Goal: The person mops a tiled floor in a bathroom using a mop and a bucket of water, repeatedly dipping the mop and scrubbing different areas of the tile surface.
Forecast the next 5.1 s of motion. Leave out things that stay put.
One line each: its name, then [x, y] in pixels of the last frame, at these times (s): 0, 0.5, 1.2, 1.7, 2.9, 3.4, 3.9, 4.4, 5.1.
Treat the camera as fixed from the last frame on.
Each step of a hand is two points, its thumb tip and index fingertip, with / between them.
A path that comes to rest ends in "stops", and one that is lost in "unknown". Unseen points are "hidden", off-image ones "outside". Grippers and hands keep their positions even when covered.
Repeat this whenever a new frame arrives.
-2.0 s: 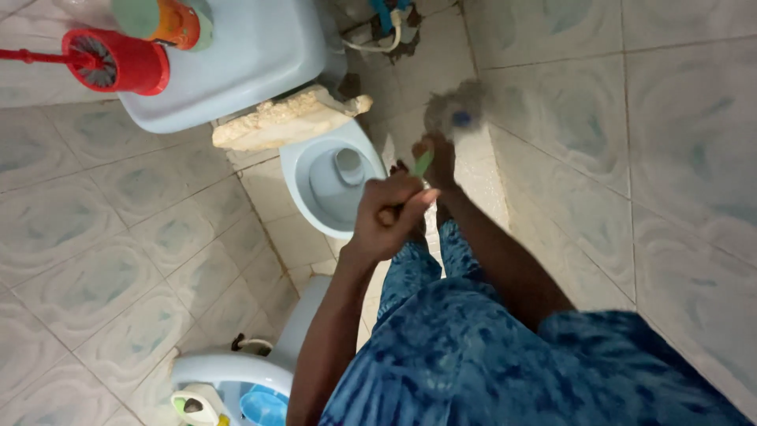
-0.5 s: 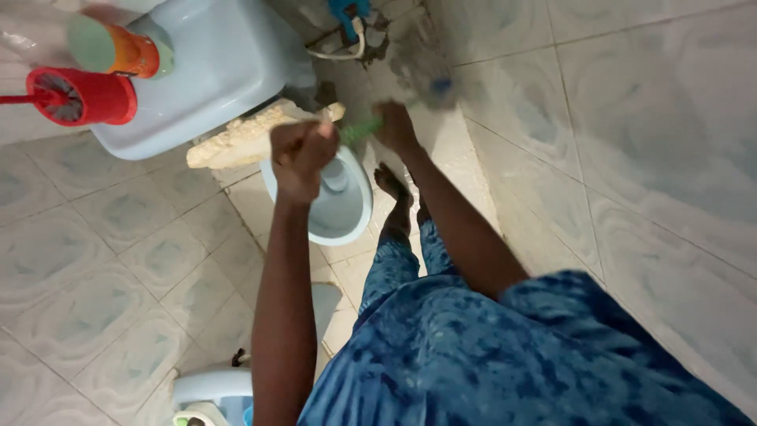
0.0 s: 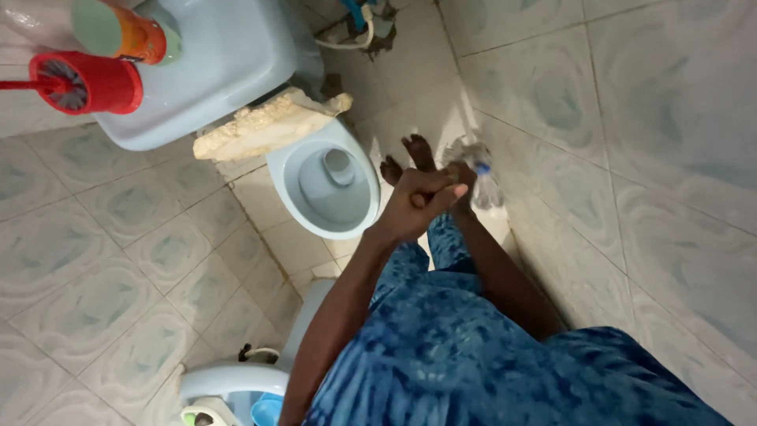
string mop with green handle: [459, 178] [389, 86] [450, 168] [400, 115] [379, 147] [377, 142] [378, 136] [367, 137] [343, 124]
left hand: [456, 190]/[440, 206] [361, 110]/[354, 135] [440, 165]/[427, 186] [435, 203]/[415, 216] [433, 209]/[410, 233] [475, 183]/[459, 202] [468, 190]/[448, 213] [458, 191]/[442, 214] [400, 195]/[380, 208]
right hand: [433, 169]/[436, 173] [377, 89]/[383, 86] [431, 163]/[437, 164] [388, 105]/[397, 108] [369, 154]/[377, 152] [362, 152]/[370, 145] [372, 143]/[378, 141] [373, 154]/[376, 151] [344, 134]/[349, 128]

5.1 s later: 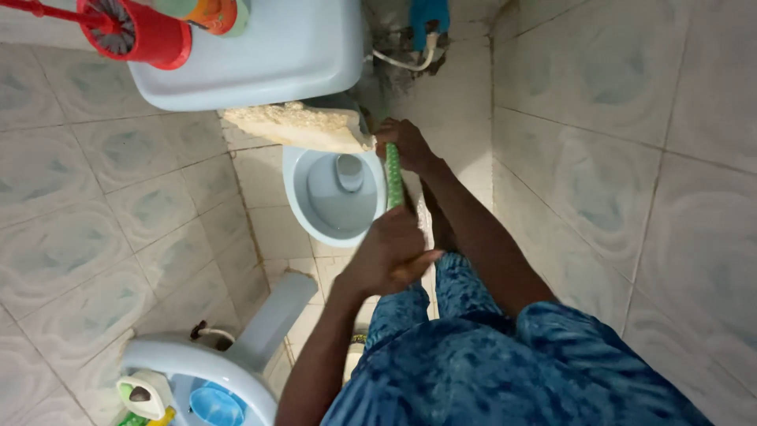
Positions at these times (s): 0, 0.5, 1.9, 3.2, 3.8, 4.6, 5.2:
string mop with green handle: [392, 151] [442, 164] [454, 234] [297, 365] [381, 345] [235, 354] [197, 349]
left hand: [440, 254]/[415, 259] [434, 253]/[406, 261] [445, 271]/[431, 283] outside [331, 411]/[337, 415] outside [138, 415]/outside
right hand: [380, 153]/[387, 148] [430, 158]/[439, 158] [433, 217]/[441, 208] [311, 338]/[312, 334] [394, 322]/[402, 316] [267, 327]/[267, 321] [245, 329]/[245, 324]

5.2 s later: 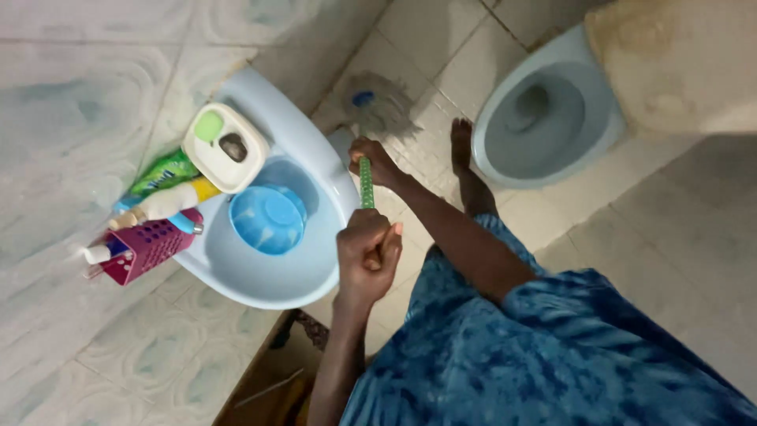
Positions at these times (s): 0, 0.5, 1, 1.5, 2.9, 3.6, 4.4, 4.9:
string mop with green handle: [364, 163] [373, 138] [528, 27] [495, 63] outside [375, 31] outside [419, 31]
left hand: [393, 221]/[379, 241] [329, 219]/[337, 236] [537, 60]/[510, 93] [621, 75]/[568, 100] [516, 91]/[498, 99] [390, 47]/[364, 74] outside [415, 87]/[397, 104]
right hand: [353, 166]/[361, 163] [372, 152]/[374, 146] [499, 46]/[510, 44] [459, 86]/[467, 91] [471, 4]/outside [361, 80]/[367, 73] [514, 28]/[521, 21] [388, 54]/[394, 44]

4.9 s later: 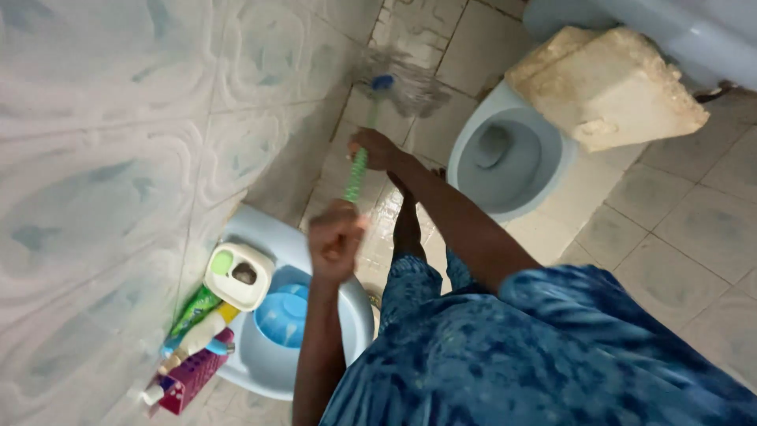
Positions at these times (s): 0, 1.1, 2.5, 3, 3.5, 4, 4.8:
string mop with green handle: [362, 151] [362, 244] [497, 341] [571, 329] [662, 337] [694, 273] [617, 361]
left hand: [359, 219]/[351, 233] [340, 325]/[338, 347] outside outside outside outside/[732, 359] outside
right hand: [350, 158]/[352, 150] [350, 238]/[349, 226] [470, 300]/[474, 302] [520, 281]/[528, 282] [595, 280]/[602, 284] [624, 222]/[632, 227] [571, 306]/[570, 310]

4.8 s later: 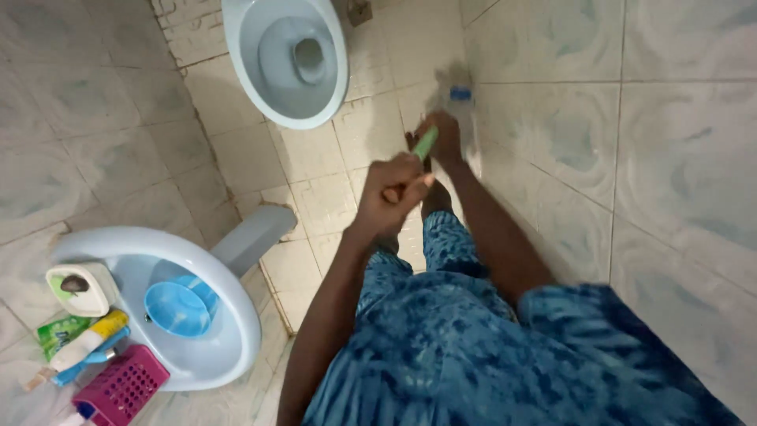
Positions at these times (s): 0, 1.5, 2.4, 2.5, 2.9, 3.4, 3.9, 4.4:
string mop with green handle: [431, 135] [429, 139] [378, 195] [382, 221] [357, 246] [290, 242] [353, 267] [262, 279]
left hand: [428, 177]/[412, 186] [404, 148]/[402, 167] [337, 257]/[342, 261] [339, 273]/[343, 276] [324, 322]/[319, 329] [229, 321]/[239, 338] [312, 347]/[312, 356] [282, 338]/[282, 348]
right hand: [418, 128]/[424, 132] [414, 141]/[418, 136] [376, 183]/[382, 180] [382, 206]/[386, 201] [360, 224]/[367, 224] [302, 230]/[297, 221] [361, 244]/[367, 242] [268, 272]/[273, 263]

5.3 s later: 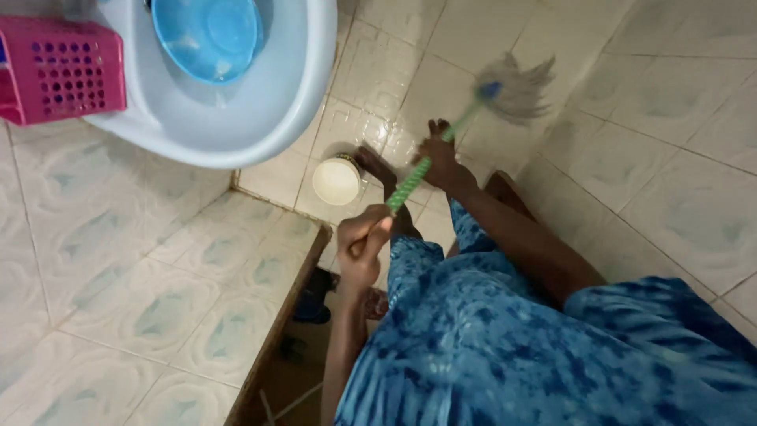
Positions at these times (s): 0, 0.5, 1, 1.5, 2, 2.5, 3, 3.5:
string mop with green handle: [428, 160] [325, 164] [413, 177] [278, 190] [400, 239] [319, 233] [338, 255] [235, 240]
left hand: [392, 220]/[391, 224] [284, 243]/[290, 265] [362, 226]/[352, 240] [231, 277]/[238, 288] [348, 293]/[348, 300] [319, 330]/[311, 342] [270, 311]/[279, 316] [185, 332]/[176, 344]
right hand: [417, 162]/[423, 162] [326, 169]/[327, 162] [408, 168]/[410, 162] [284, 182]/[289, 177] [398, 224]/[404, 222] [317, 212]/[324, 210] [343, 240]/[344, 232] [266, 212]/[271, 213]

